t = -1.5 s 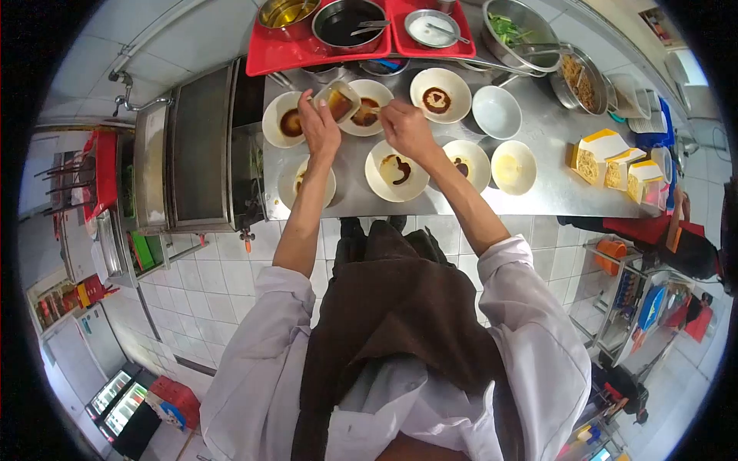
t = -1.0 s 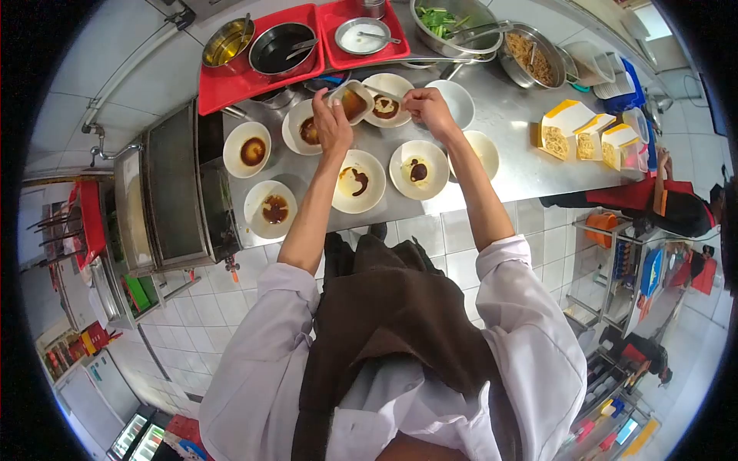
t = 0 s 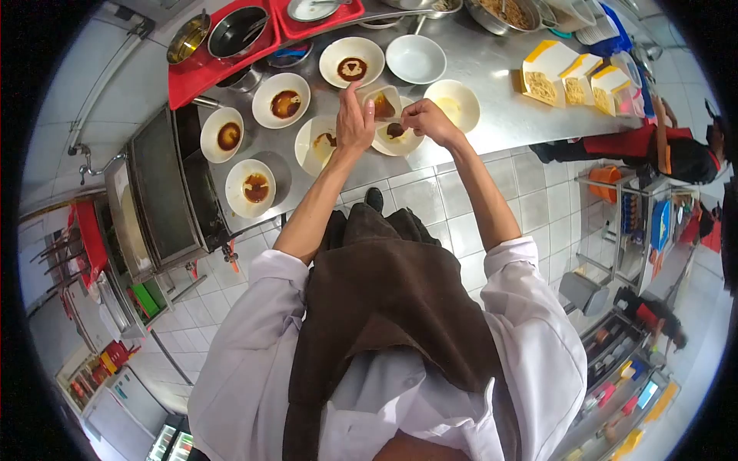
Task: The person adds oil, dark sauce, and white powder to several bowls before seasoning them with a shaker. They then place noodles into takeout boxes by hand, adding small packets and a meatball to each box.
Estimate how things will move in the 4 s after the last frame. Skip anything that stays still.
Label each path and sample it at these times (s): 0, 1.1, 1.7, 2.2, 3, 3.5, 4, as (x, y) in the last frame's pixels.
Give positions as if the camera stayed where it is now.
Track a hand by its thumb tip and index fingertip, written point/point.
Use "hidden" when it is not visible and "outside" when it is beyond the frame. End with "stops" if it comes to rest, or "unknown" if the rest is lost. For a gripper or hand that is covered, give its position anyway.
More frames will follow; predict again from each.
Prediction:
small clear plastic tub of brown sauce: (382, 105) (303, 143) (265, 167) (213, 209) (313, 82) (270, 49) outside
small metal sauce spoon: (401, 128) (341, 142) (281, 166) (252, 185) (352, 66) (302, 34) hidden
left hand: (370, 100)/(358, 81) (292, 146)/(277, 132) (252, 174)/(236, 165) (204, 218)/(191, 217) (291, 85)/(286, 84) (240, 47)/(241, 49) outside
right hand: (406, 124)/(406, 129) (358, 141)/(358, 145) (295, 165)/(297, 162) (266, 180)/(266, 179) (367, 73)/(368, 77) (313, 35)/(319, 36) outside

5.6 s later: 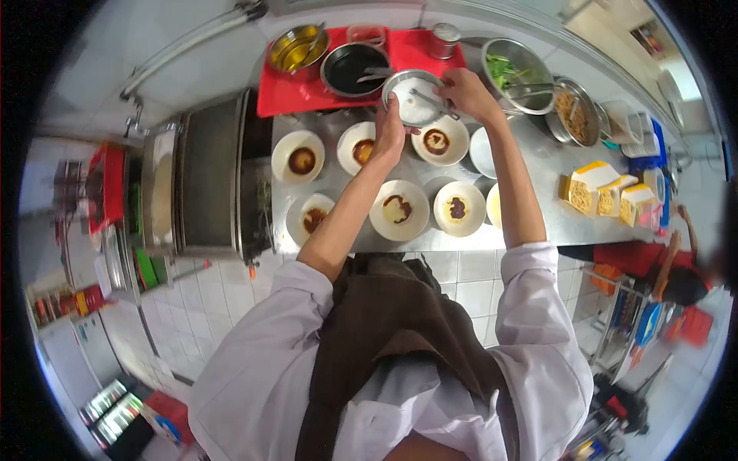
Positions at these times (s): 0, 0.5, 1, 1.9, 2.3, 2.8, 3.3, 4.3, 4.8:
small metal bowl of white powder: (415, 98) (315, 163) (272, 159) (263, 168) (325, 148) (336, 148) (334, 151) (424, 136) (424, 154)
small metal seasoning spoon: (432, 101) (326, 148) (294, 147) (302, 143) (340, 148) (359, 153) (391, 144) (448, 138) (472, 170)
left hand: (392, 93)/(400, 93) (292, 169)/(299, 162) (251, 164)/(257, 159) (246, 174)/(251, 169) (299, 150)/(307, 146) (315, 150)/(318, 148) (316, 151)/(318, 150) (409, 132)/(406, 130) (411, 151)/(406, 147)
right hand: (434, 92)/(447, 94) (339, 149)/(338, 147) (307, 144)/(309, 145) (314, 146)/(314, 143) (360, 149)/(359, 147) (373, 154)/(375, 152) (406, 151)/(407, 150) (466, 143)/(464, 140) (489, 173)/(487, 173)

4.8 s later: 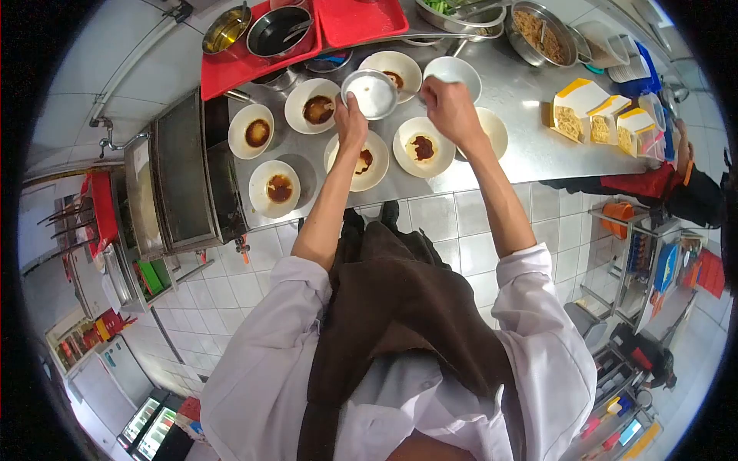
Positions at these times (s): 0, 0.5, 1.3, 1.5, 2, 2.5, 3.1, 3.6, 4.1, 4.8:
small metal bowl of white powder: (369, 95) (391, 145) (367, 148) (346, 156) (308, 177) (311, 171) (281, 187) (241, 208) (247, 204) (244, 190)
small metal seasoning spoon: (413, 93) (447, 158) (439, 152) (431, 153) (350, 161) (343, 168) (323, 171) (265, 186) (249, 214) (280, 186)
left hand: (349, 92)/(347, 91) (374, 139)/(370, 135) (347, 144)/(351, 141) (325, 154)/(327, 148) (286, 178)/(290, 171) (290, 171)/(295, 164) (262, 192)/(268, 182) (226, 217)/(229, 208) (231, 213)/(235, 205) (225, 198)/(235, 191)
right hand: (431, 92)/(430, 92) (466, 160)/(464, 159) (454, 157)/(453, 157) (446, 160)/(444, 161) (368, 170)/(368, 168) (363, 172)/(363, 171) (336, 174)/(334, 173) (275, 182)/(273, 181) (257, 205)/(257, 203) (294, 186)/(291, 183)

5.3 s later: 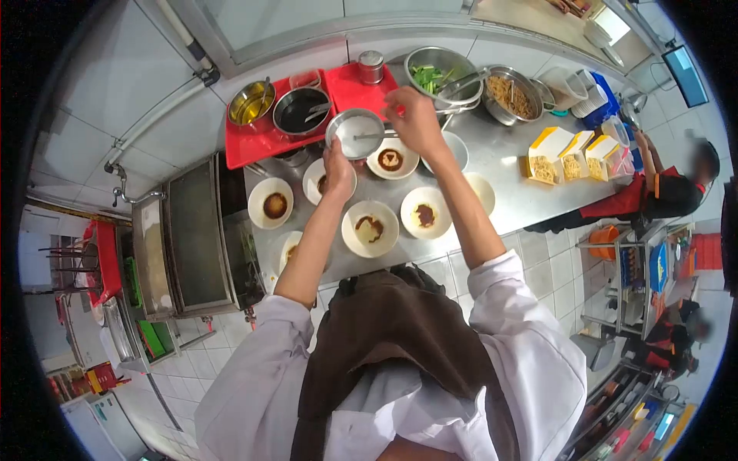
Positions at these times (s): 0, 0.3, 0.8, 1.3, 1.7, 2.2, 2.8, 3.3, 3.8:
small metal bowl of white powder: (355, 134) (366, 99) (374, 97) stops
small metal seasoning spoon: (375, 135) (384, 103) (383, 96) (389, 95) stops
metal seasoning shaker: (370, 67) (370, 63) (358, 51) (335, 140) (287, 193) (292, 194) (351, 175) (360, 174) (411, 149)
left hand: (330, 135)/(345, 136) (349, 96)/(352, 102) (365, 96)/(351, 100) (354, 152)/(314, 133) (269, 188)/(281, 185) (277, 188)/(293, 183) (334, 164)/(346, 163) (349, 162)/(365, 158) (403, 134)/(414, 139)
right hand: (386, 111)/(390, 105) (374, 65)/(380, 52) (360, 60)/(360, 36) (324, 153)/(323, 120) (274, 208)/(270, 169) (275, 222)/(276, 184) (353, 181)/(369, 139) (358, 189)/(361, 150) (443, 161)/(462, 126)

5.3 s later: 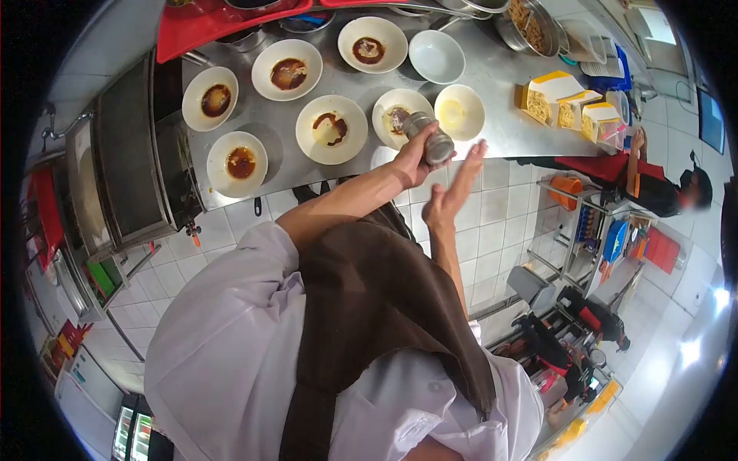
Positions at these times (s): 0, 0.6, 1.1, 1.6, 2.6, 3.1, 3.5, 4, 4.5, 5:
metal seasoning shaker: (429, 137) (358, 152) (337, 162) (245, 182) (362, 5) outside outside stops
left hand: (434, 122)/(444, 135) (353, 136)/(371, 144) (335, 158)/(347, 156) (231, 169)/(254, 167) (334, 76)/(295, 32) (225, 217)/(221, 220) (244, 258)/(235, 256) (245, 256)/(238, 252) (215, 233)/(214, 217) (339, 121)/(385, 101)
right hand: (437, 179)/(473, 143) (359, 205)/(398, 156) (346, 210)/(371, 162) (255, 236)/(266, 179) (340, 20)/outside outside outside outside outside (371, 171)/(391, 146)

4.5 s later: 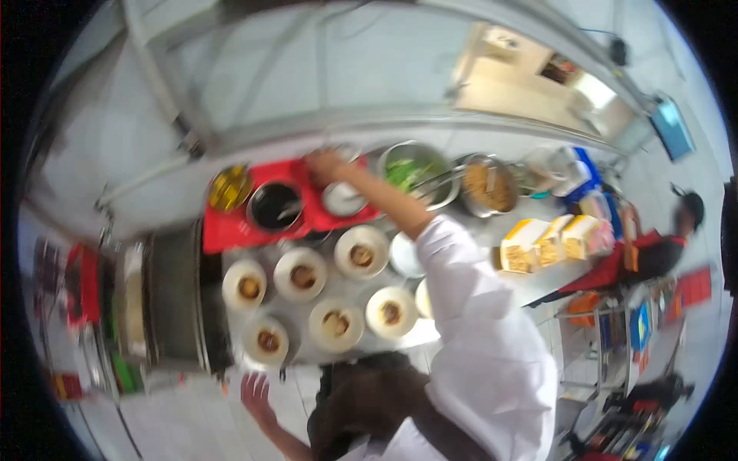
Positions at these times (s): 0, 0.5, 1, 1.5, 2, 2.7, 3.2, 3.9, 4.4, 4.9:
left hand: (245, 385)/(245, 374) (324, 331)/(356, 313) (463, 445)/(460, 440) outside outside (466, 458)/(458, 447) (468, 430)/(461, 420) (488, 410)/(483, 408) (473, 401)/(468, 398) (467, 379)/(463, 377)
right hand: (316, 178)/(314, 165) (355, 358)/(363, 343) outside outside outside outside/(470, 460) (497, 430)/(498, 419) (518, 409)/(518, 398) (521, 384)/(521, 375) (516, 368)/(515, 360)

